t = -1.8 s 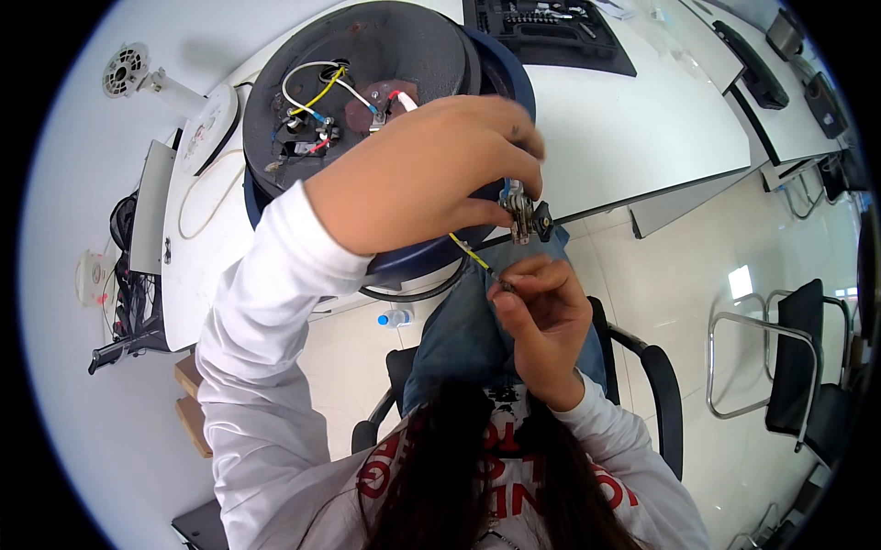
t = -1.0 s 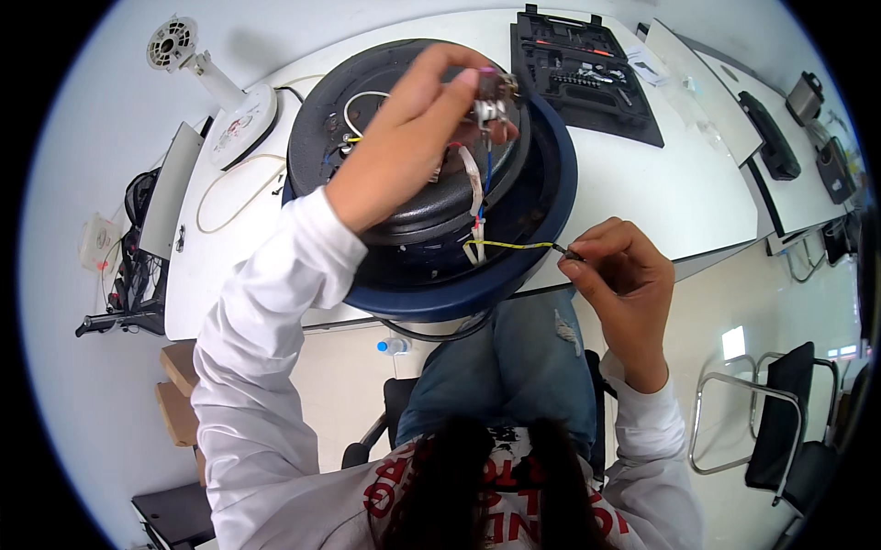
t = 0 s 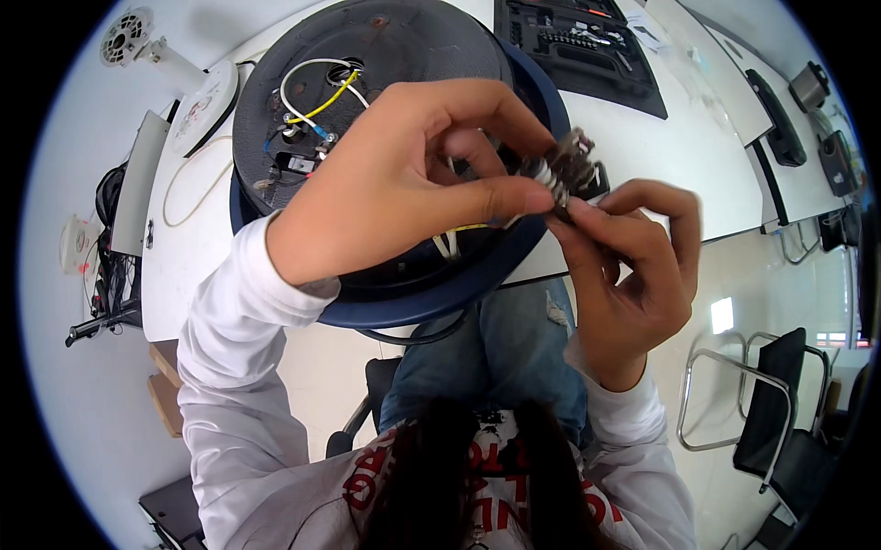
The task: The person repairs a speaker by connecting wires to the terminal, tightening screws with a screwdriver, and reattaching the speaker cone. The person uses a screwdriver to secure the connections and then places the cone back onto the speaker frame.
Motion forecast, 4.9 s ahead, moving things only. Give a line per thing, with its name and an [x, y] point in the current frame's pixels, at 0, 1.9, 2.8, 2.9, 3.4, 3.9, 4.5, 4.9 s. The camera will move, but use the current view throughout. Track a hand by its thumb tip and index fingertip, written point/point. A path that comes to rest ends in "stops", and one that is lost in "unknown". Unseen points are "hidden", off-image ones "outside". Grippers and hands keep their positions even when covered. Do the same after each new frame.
metal thermostat switch with black plate: [570, 170] [557, 263] [565, 270] [567, 270] [569, 258] stops
black and yellow screwdriver: hidden hidden [540, 367] [539, 374] [558, 353] [557, 352] [557, 352] hidden
yellow wire with ring terminal: [475, 227] hidden [464, 249] stops
left hand: [524, 207]/[535, 154] [513, 285]/[546, 240] [515, 288]/[555, 244] [516, 285]/[558, 246] [521, 275]/[559, 235] [525, 286]/[565, 245] [523, 281]/[559, 239] [520, 280]/[555, 236]
right hand: [556, 219]/[583, 202] [549, 308]/[587, 280] [544, 318]/[546, 294] [543, 319]/[551, 294] [564, 289]/[568, 277] [556, 303]/[553, 283] [552, 304]/[551, 292] [553, 303]/[546, 295]

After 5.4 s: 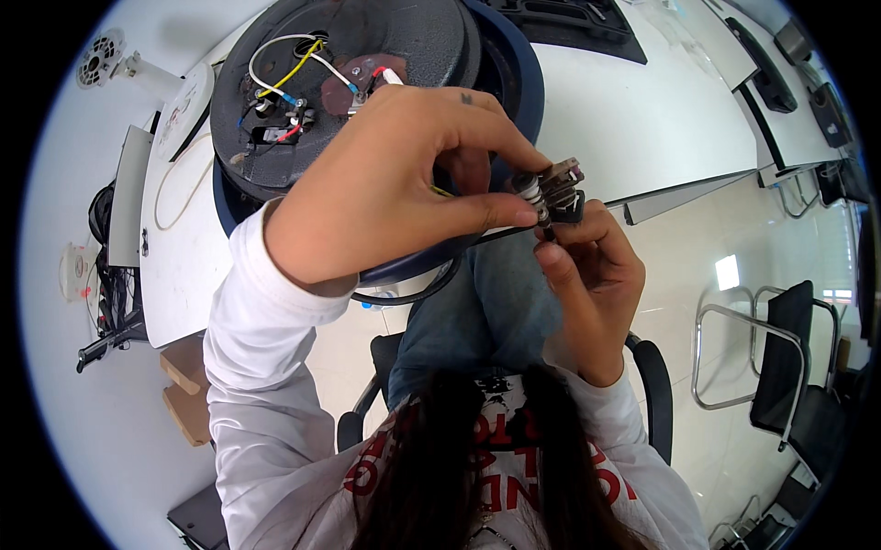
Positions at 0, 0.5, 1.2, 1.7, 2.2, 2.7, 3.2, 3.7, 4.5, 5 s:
black and yellow screwdriver: hidden hidden [556, 311] [553, 318] [551, 321] [552, 323] [553, 329] [547, 331] [538, 332] [517, 353]
yellow wire with ring terminal: [440, 191] [435, 187] [443, 189] [444, 191] [443, 192] [441, 191] [437, 191] [452, 205] [475, 227] [476, 219]
left hand: [504, 219]/[536, 168] [502, 218]/[535, 162] [506, 219]/[538, 167] [511, 223]/[547, 175] [502, 225]/[542, 177] [504, 217]/[544, 174] [506, 218]/[547, 173] [503, 216]/[547, 171] [502, 190]/[555, 170] [505, 188]/[561, 174]
right hand: [545, 247]/[552, 239] [530, 249]/[536, 245] [549, 242]/[537, 233] [543, 244]/[536, 240] [548, 238]/[525, 231] [544, 237]/[525, 233] [539, 236]/[528, 243] [554, 226]/[526, 247] [548, 225]/[511, 252] [545, 226]/[521, 266]

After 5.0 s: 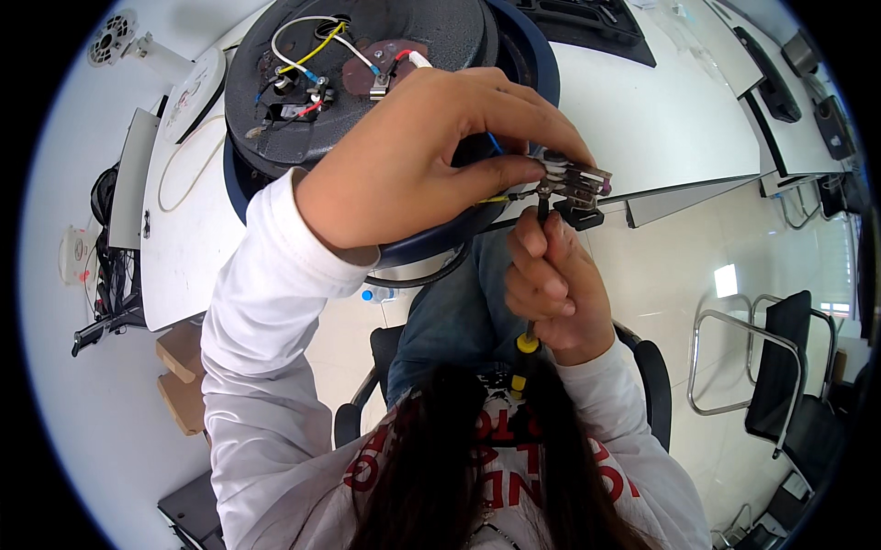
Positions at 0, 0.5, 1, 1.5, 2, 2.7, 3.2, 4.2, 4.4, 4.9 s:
metal thermostat switch with black plate: [573, 188] [575, 196] [576, 190] [558, 173] [384, 82] [342, 94] [396, 97] [413, 107] [418, 114] [425, 130]
black and yellow screwdriver: [529, 335] [513, 340] [523, 338] [515, 340] [549, 333] [561, 270] [518, 229] [529, 237] [531, 223] [512, 242]
yellow wire with ring terminal: [493, 199] [498, 198] [464, 189] [424, 179] [380, 170] [357, 180] [378, 191] hidden hidden hidden
left hand: [522, 170]/[577, 159] [519, 162]/[563, 133] [512, 209]/[537, 173] [491, 195]/[508, 161] [362, 117]/[359, 88] [345, 128]/[330, 132] [376, 129]/[371, 124] [402, 154]/[415, 87] [412, 158]/[402, 85] [433, 170]/[433, 141]
right hand: [558, 211]/[534, 248] [561, 214]/[532, 251] [565, 214]/[547, 256] [542, 244]/[507, 253] [570, 254]/[550, 260] [549, 195]/[544, 171] [444, 135]/[448, 94] [464, 138]/[466, 122] [459, 134]/[464, 119] [450, 143]/[468, 137]

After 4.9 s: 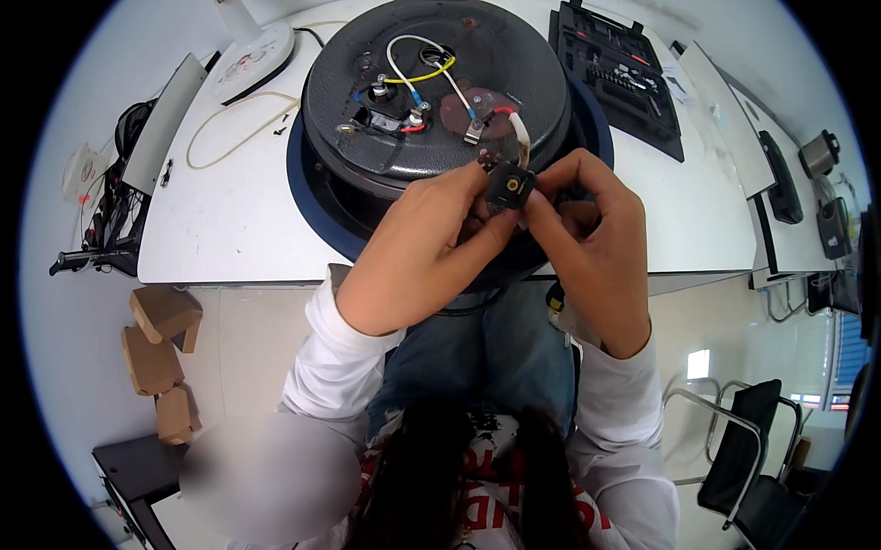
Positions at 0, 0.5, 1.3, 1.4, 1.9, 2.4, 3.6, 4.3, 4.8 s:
metal thermostat switch with black plate: [508, 183] [503, 179] [482, 147] [496, 163] [499, 96] [502, 72] [477, 84] [469, 107] [469, 107]
black and yellow screwdriver: [556, 294] [552, 292] [583, 364] [569, 381] [549, 375] [555, 354] [692, 294] [712, 187] [702, 175]
yellow wire with ring terminal: hidden hidden [475, 233] [475, 227] [473, 192] [486, 173] [471, 167] [476, 159] [476, 159]
left hand: [506, 219]/[509, 194] [500, 209]/[507, 191] [490, 186]/[488, 136] [489, 194]/[486, 137] [475, 130]/[488, 66] [486, 94]/[485, 51] [453, 106]/[462, 57] [326, 223]/[333, 194] [348, 246]/[365, 216]
right hand: [527, 201]/[542, 200] [521, 198]/[527, 193] [634, 267]/[616, 275] [599, 291]/[591, 297] [544, 335]/[536, 341] [536, 351]/[530, 347] [703, 283]/[678, 274] [724, 173]/[719, 158] [699, 180]/[715, 157]

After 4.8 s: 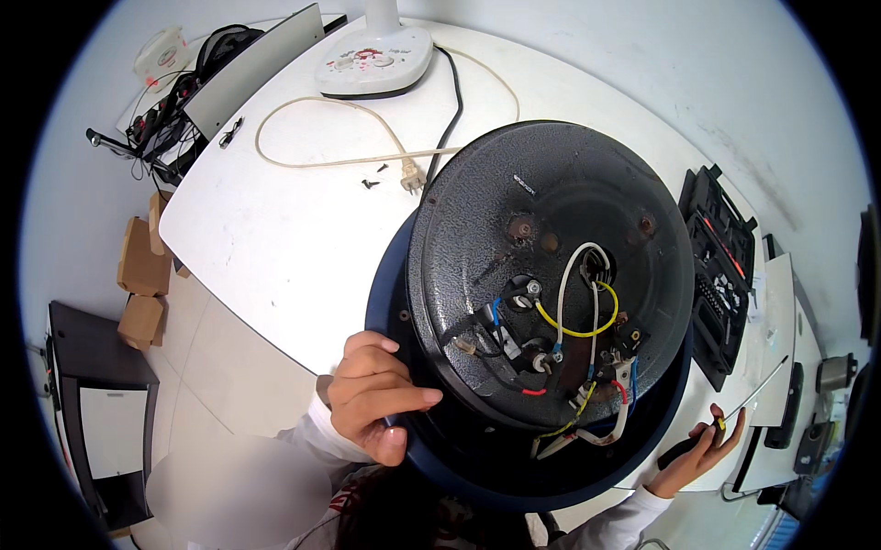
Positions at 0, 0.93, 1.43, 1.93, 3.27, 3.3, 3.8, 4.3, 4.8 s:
black and yellow screwdriver: [724, 421] [804, 457] [826, 299] [815, 285] [767, 291] [767, 291] [773, 294] [781, 295] [797, 284]
left hand: [405, 425]/[433, 395] [372, 429]/[378, 379] [345, 432]/[334, 408] [344, 425]/[332, 399] [355, 402]/[344, 373] [355, 402]/[344, 373] [357, 401]/[346, 372] [344, 410]/[332, 378] [265, 391]/[268, 338]
right hand: [719, 426]/[743, 409] [802, 470]/[815, 447] [843, 323]/[833, 265] [811, 303]/[802, 242] [772, 284]/[755, 320] [772, 285]/[756, 320] [780, 291]/[763, 321] [797, 291]/[774, 322] [807, 266]/[789, 305]

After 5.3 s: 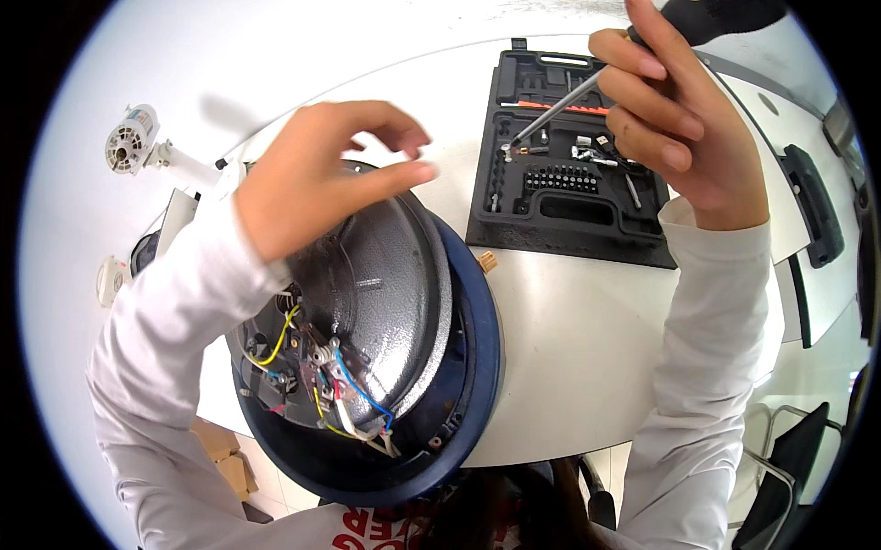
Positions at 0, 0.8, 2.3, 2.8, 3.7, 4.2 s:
black and yellow screwdriver: [640, 34] [705, 30] [713, 27] [728, 30] [727, 59] [703, 76]
small dark screw: [509, 144] [512, 122] [536, 119] [541, 118] [490, 130] [465, 158]
left hand: [423, 176]/[416, 147] [514, 147]/[503, 135] [499, 176]/[492, 171] [519, 199]/[516, 186] [465, 141]/[487, 141] [455, 160]/[469, 145]
right hand: outside/[666, 80] outside/[741, 79] outside/[732, 81] unknown

